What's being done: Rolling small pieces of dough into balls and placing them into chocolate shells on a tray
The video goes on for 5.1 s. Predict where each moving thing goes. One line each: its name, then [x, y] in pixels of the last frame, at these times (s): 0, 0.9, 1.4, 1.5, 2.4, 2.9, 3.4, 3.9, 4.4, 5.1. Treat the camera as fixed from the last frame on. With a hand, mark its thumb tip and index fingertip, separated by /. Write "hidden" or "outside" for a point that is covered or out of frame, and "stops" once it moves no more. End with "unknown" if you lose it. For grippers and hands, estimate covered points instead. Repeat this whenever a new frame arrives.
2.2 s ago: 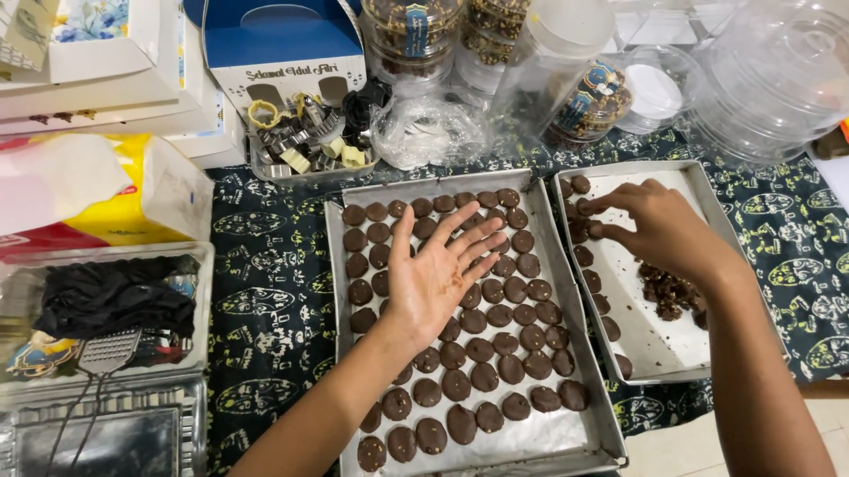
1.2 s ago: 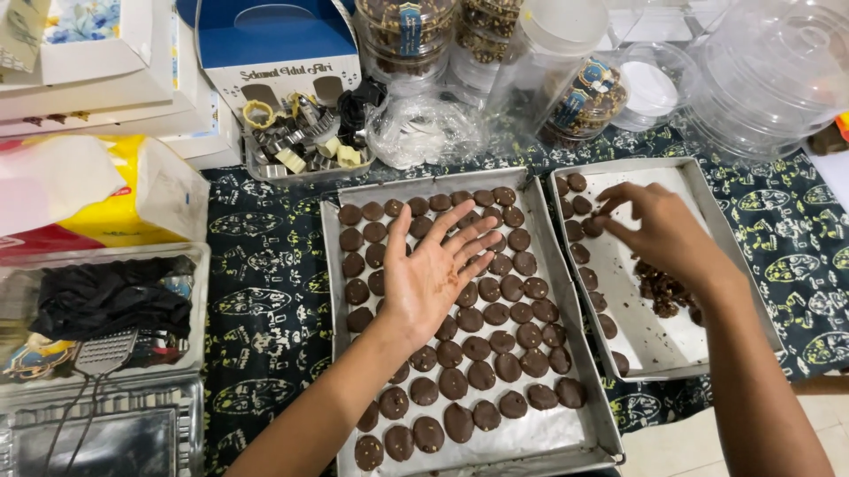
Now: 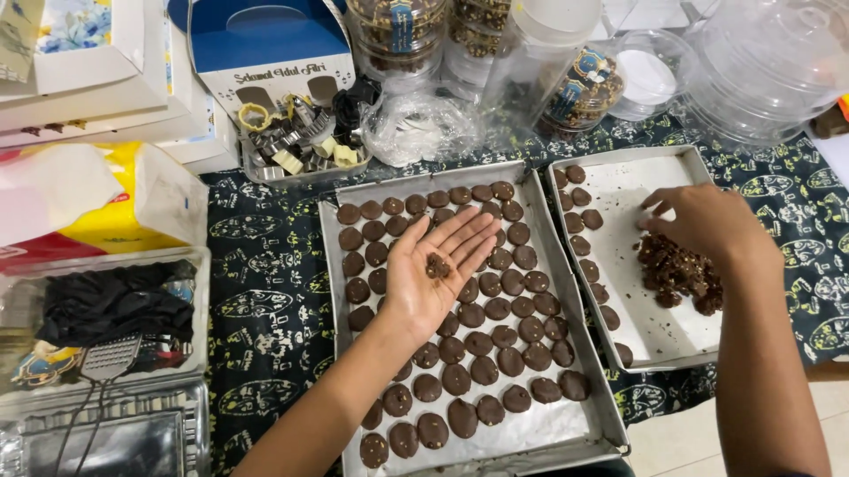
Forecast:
left hand: [428, 215]/[476, 210] [415, 210]/[473, 209] [411, 217]/[468, 214] [412, 218]/[468, 215] [410, 208]/[471, 209] [407, 208]/[472, 207] [402, 215]/[473, 226] [406, 216]/[453, 239] [400, 213]/[480, 223] [400, 211]/[481, 212]
right hand: [639, 223]/[652, 215] [561, 209]/[543, 194] [455, 268]/[447, 264] [463, 269]/[450, 266] [655, 217]/[660, 219] [503, 236]/[484, 218] [447, 311]/[432, 295] [443, 304]/[426, 246] [465, 329]/[435, 309] [484, 283]/[459, 268]

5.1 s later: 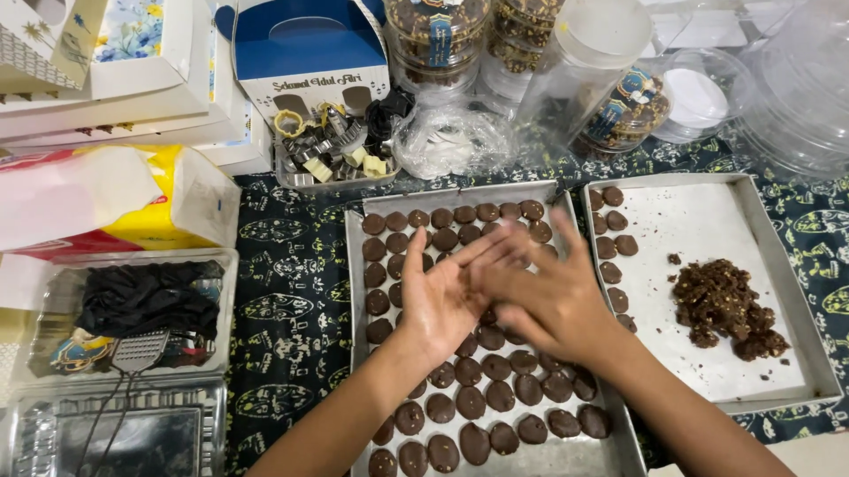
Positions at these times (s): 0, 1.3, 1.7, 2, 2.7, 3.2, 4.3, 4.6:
left hand: [421, 225]/[503, 231] [424, 227]/[502, 235] [432, 231]/[504, 246] [429, 232]/[494, 243] [431, 234]/[503, 248] [432, 229]/[506, 256] [440, 230]/[500, 257] [438, 231]/[500, 261]
right hand: [500, 307]/[476, 288] [510, 323]/[467, 277] [496, 319]/[465, 253] [503, 328]/[469, 274] [504, 324]/[470, 275] [473, 330]/[452, 264] [473, 322]/[453, 251] [476, 311]/[462, 248]

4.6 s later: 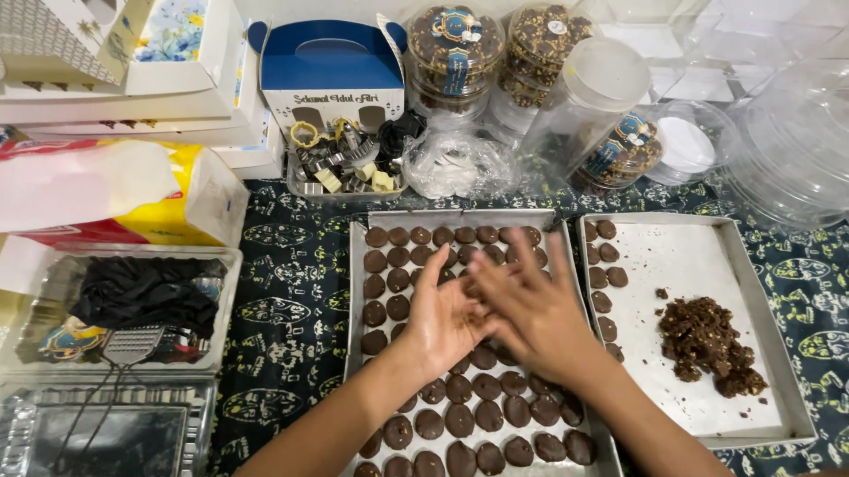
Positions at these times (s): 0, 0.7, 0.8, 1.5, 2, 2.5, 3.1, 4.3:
left hand: [447, 245]/[504, 278] [440, 245]/[502, 272] [433, 243]/[512, 270] [432, 244]/[492, 270] [435, 247]/[491, 265] [435, 248]/[493, 283] [437, 248]/[494, 271] [428, 250]/[491, 257]
right hand: [481, 324]/[470, 262] [470, 333]/[466, 264] [478, 374]/[436, 325] [477, 364]/[444, 296] [480, 331]/[461, 283] [482, 375]/[447, 333] [476, 358]/[443, 291] [468, 327]/[456, 306]

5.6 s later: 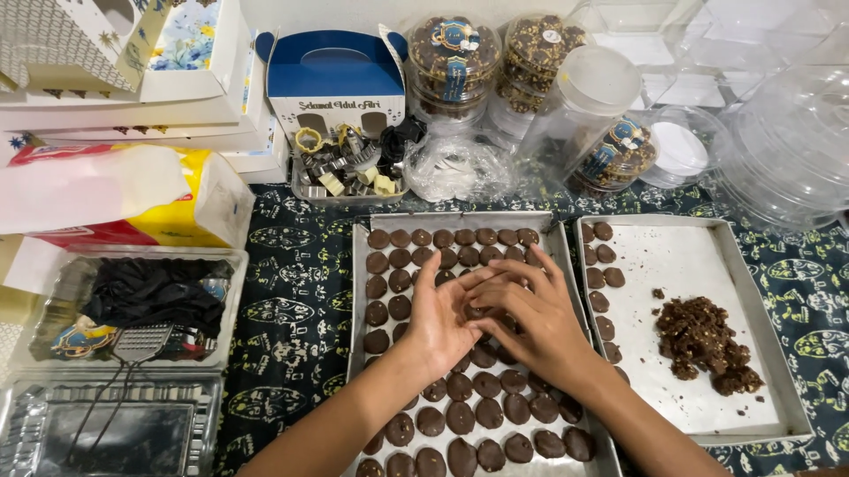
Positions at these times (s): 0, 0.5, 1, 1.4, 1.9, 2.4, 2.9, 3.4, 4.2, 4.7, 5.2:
left hand: [432, 258]/[494, 275] [435, 256]/[494, 275] [435, 252]/[504, 268] [439, 252]/[510, 268] [437, 250]/[505, 266] [435, 252]/[499, 269] [433, 254]/[497, 271] [428, 247]/[505, 264] [427, 250]/[501, 267] [426, 246]/[499, 262] [429, 254]/[497, 270]
right hand: [472, 322]/[473, 303] [474, 319]/[473, 297] [465, 322]/[464, 294] [468, 320]/[469, 299] [472, 317]/[468, 295] [474, 316]/[469, 299] [470, 313]/[472, 298] [467, 332]/[468, 314] [468, 362]/[445, 313] [506, 340]/[468, 319] [467, 364]/[444, 308]

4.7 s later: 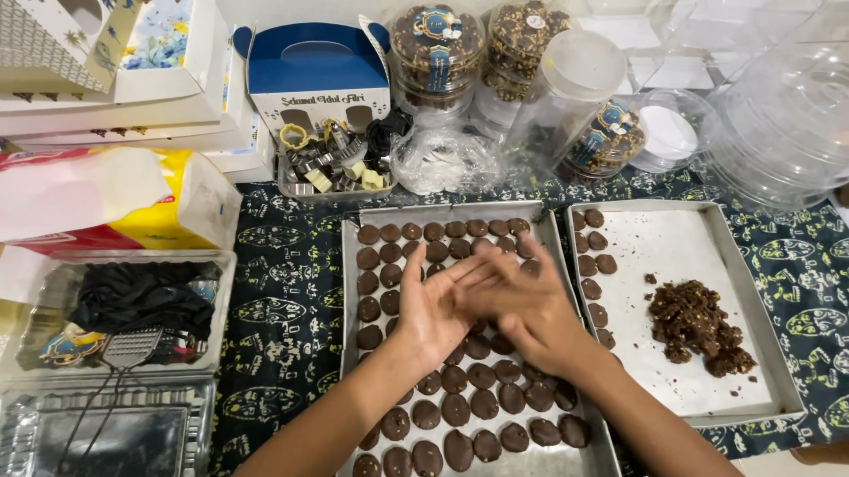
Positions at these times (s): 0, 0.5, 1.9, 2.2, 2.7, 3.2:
left hand: [415, 241]/[489, 255] [418, 249]/[489, 263] [425, 241]/[496, 258] [423, 245]/[490, 273] [424, 244]/[492, 258] [422, 242]/[488, 273]
right hand: [495, 333]/[459, 313] [458, 358]/[435, 303] [497, 364]/[445, 328] [492, 390]/[437, 328] [474, 314]/[455, 266] [478, 376]/[430, 316]

